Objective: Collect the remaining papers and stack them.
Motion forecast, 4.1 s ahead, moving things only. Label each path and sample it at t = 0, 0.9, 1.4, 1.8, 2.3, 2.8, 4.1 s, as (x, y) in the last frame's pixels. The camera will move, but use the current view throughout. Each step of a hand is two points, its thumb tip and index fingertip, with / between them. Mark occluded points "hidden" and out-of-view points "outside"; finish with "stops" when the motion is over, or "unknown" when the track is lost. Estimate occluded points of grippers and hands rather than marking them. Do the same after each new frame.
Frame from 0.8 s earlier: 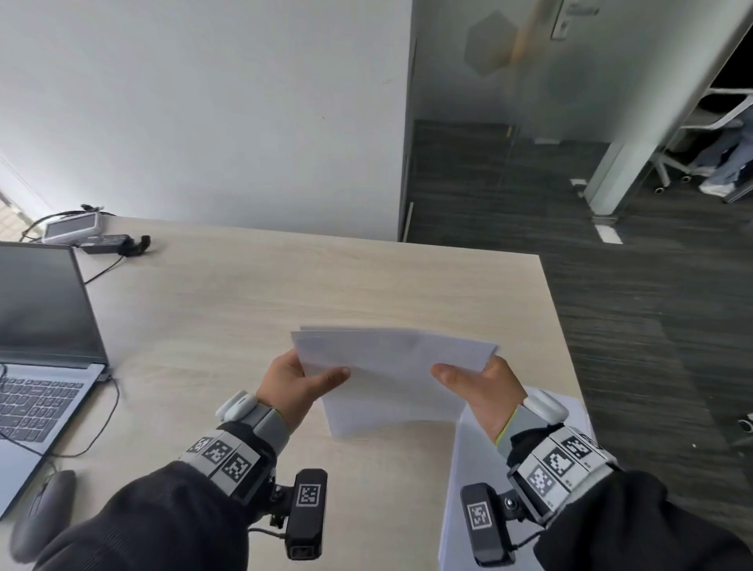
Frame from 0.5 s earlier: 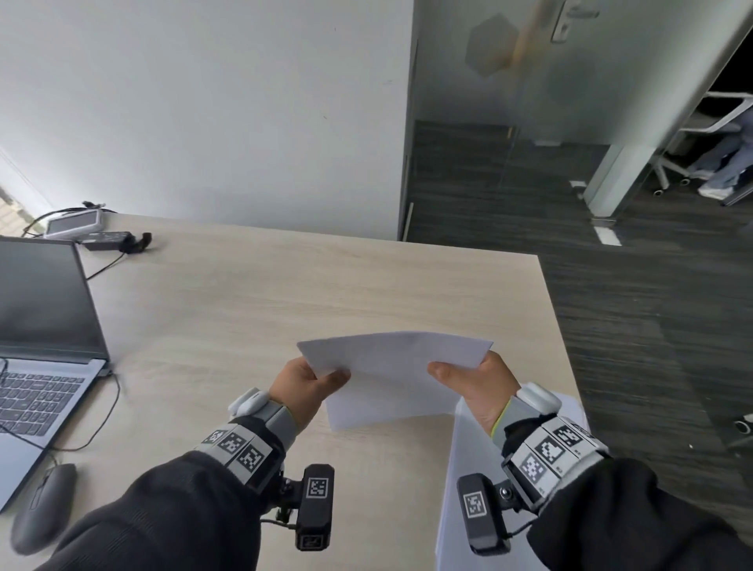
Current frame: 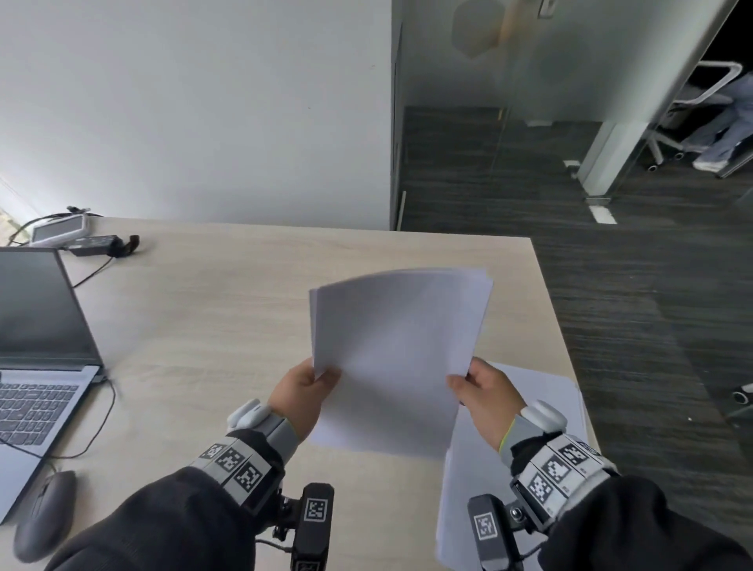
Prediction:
thick stack of white papers: (494, 465) (528, 471) (565, 490) (588, 463) (553, 357) (533, 371) (498, 414)
left hand: (338, 366)/(346, 370) (452, 447)/(441, 419) (514, 450)/(499, 426) (529, 429)/(497, 398) (482, 359)/(490, 347) (479, 392)/(472, 365) (445, 415)/(418, 438)
right hand: (451, 378)/(440, 372) (599, 478)/(606, 470) (616, 504)/(612, 501) (648, 480)/(641, 452) (577, 403)/(574, 379) (540, 405)/(545, 387) (542, 429)/(560, 449)

